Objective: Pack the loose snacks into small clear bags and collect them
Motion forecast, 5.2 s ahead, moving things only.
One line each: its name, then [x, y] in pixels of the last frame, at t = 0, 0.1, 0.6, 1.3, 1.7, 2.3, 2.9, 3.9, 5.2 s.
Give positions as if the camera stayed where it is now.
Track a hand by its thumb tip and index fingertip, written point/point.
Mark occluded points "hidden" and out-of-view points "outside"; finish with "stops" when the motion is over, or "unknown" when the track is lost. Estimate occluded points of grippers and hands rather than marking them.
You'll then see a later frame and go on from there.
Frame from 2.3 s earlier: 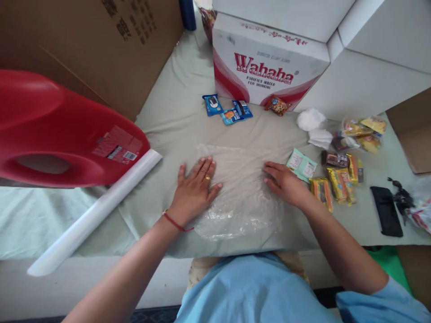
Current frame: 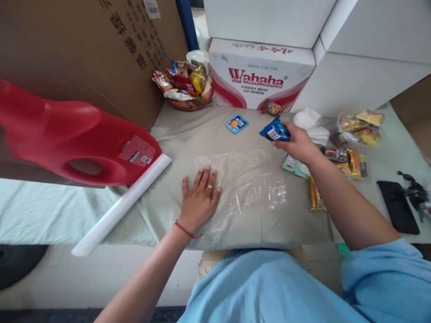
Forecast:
clear plastic wrap sheet: [242, 193] [242, 193] [242, 193] [242, 193] [242, 193] [242, 193] [241, 201] [243, 182] [226, 180]
dark blue snack packets: [275, 131] [257, 141] [289, 202] [234, 189] [239, 188] [233, 185] [238, 186] [238, 186] [222, 180]
left hand: [218, 188]/[218, 170] [218, 188]/[218, 170] [222, 190]/[220, 171] [222, 191]/[222, 172] [224, 191]/[221, 170] [220, 188]/[220, 170] [196, 223]/[213, 208] [217, 187]/[216, 188] [207, 179]/[209, 176]
right hand: [271, 145]/[271, 128] [258, 156]/[253, 138] [294, 206]/[281, 197] [239, 197]/[228, 181] [241, 192]/[234, 179] [242, 189]/[233, 177] [267, 232]/[261, 219] [262, 169]/[264, 172] [232, 192]/[219, 188]

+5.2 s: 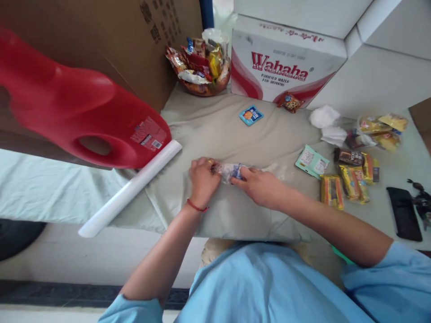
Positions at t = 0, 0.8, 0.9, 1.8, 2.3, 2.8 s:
clear plastic wrap sheet: [236, 173] [256, 168] [255, 168] [254, 157] [260, 172] [333, 162]
dark blue snack packets: [232, 172] [248, 168] [247, 168] [253, 157] [260, 172] [334, 162]
left hand: [217, 169]/[219, 167] [249, 183]/[249, 168] [248, 183]/[250, 168] [222, 202]/[226, 201] [248, 183]/[246, 176] [267, 191]/[265, 186]
right hand: [244, 185]/[230, 180] [269, 164]/[267, 160] [268, 162]/[273, 154] [236, 176]/[232, 172] [271, 170]/[262, 159] [346, 161]/[331, 152]

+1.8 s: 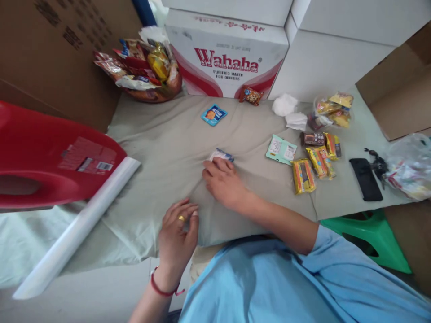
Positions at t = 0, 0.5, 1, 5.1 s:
clear plastic wrap sheet: [222, 157] [227, 172] [298, 147] hidden
dark blue snack packets: [222, 157] [227, 172] [298, 147] [289, 137]
pink translucent bowl: [152, 86] [152, 86] [152, 86] [238, 105]
pile of assorted snack packets: [139, 66] [139, 66] [139, 66] [229, 115]
left hand: [194, 212]/[200, 210] [213, 188]/[215, 179] [237, 190]/[237, 185] [216, 107]/[212, 117]
right hand: [207, 181]/[203, 177] [236, 167]/[228, 158] [307, 144]/[294, 138] [338, 200]/[333, 197]

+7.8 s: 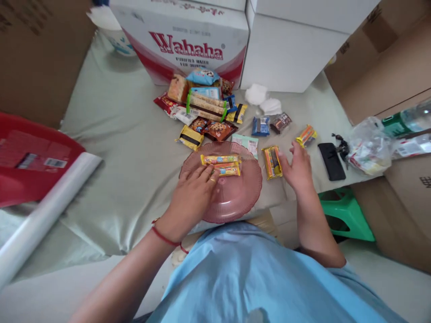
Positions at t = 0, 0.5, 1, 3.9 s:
dark blue snack packets: [261, 126] [261, 126] [261, 126] [243, 191]
wrapped yellow snack bars: [273, 161] [271, 157] [223, 184] [217, 195]
left hand: [217, 184]/[220, 171] [170, 199]/[172, 187] [175, 204]/[174, 190] [197, 201]/[203, 195]
right hand: [276, 151]/[284, 139] [269, 164]/[275, 148] [231, 194]/[213, 175] [229, 181]/[229, 185]

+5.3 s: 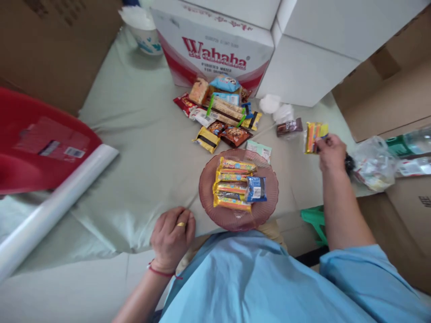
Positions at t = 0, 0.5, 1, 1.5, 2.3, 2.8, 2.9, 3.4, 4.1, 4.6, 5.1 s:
dark blue snack packets: [256, 188] [256, 188] [256, 188] [256, 188] [256, 188] [256, 188] [256, 188] [256, 188] [256, 188] [317, 168] [321, 130]
pink translucent bowl: [238, 189] [238, 189] [238, 189] [238, 189] [238, 189] [238, 189] [238, 189] [238, 189] [239, 188] [304, 155] [312, 120]
wrapped yellow and orange snack bundle: [315, 137] [224, 177] [222, 184] [230, 160] [234, 169] [235, 170] [234, 170] [231, 167] [234, 169] [298, 138] [313, 113]
wrapped brown snack packets: [290, 127] [290, 127] [290, 127] [290, 127] [284, 131] [287, 136] [287, 139] [240, 189] [229, 193] [298, 161] [309, 123]
left hand: [188, 216]/[192, 213] [189, 214]/[193, 214] [192, 206]/[196, 203] [192, 201]/[189, 195] [221, 180]/[231, 173] [222, 179]/[231, 174] [222, 178]/[230, 173] [215, 175]/[228, 172] [203, 176]/[213, 170] [160, 213]/[164, 200] [162, 215]/[162, 196]
right hand: [313, 137]/[312, 137] [228, 177]/[231, 166] [230, 185]/[231, 182] [245, 162]/[242, 165] [285, 128]/[282, 128] [286, 135]/[291, 136] [286, 139]/[292, 137] [248, 187]/[234, 178] [237, 237]/[233, 224] [308, 195]/[306, 195] [307, 142]/[308, 140]

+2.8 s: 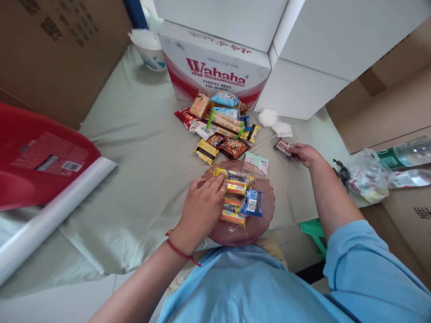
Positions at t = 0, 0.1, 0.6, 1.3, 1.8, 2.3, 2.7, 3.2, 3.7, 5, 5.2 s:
dark blue snack packets: [253, 203] [253, 203] [253, 203] [253, 203] [315, 181] [317, 143] stops
pink translucent bowl: [238, 203] [238, 203] [238, 203] [238, 202] [301, 169] [308, 134] stops
wrapped yellow and orange snack bundle: [234, 182] [233, 182] [230, 179] [233, 182] [296, 152] [309, 127] stops
wrapped brown snack packets: [284, 148] [284, 150] [239, 203] [228, 207] [296, 174] [305, 135] stops
bunch of crumpled clear plastic bags: [268, 118] [268, 118] [268, 118] [268, 118] [268, 118] [268, 118] [268, 118] [284, 120] [261, 177] [269, 141] [269, 141]
left hand: [221, 192]/[230, 186] [221, 191]/[229, 186] [214, 187]/[227, 184] [202, 189]/[212, 183] [156, 228]/[160, 213] [157, 229]/[160, 210] [155, 231]/[160, 213] [173, 215]/[182, 211] [254, 183]/[252, 181] [238, 169]/[234, 170] [239, 173]/[238, 173]
right hand: [284, 147]/[289, 148] [284, 151]/[290, 149] [247, 201]/[233, 192] [235, 253]/[232, 239] [307, 208]/[304, 208] [304, 153]/[305, 152] [279, 125]/[276, 122] [281, 127]/[288, 128] [260, 184]/[264, 182] [286, 136]/[290, 126] [252, 159]/[255, 151]

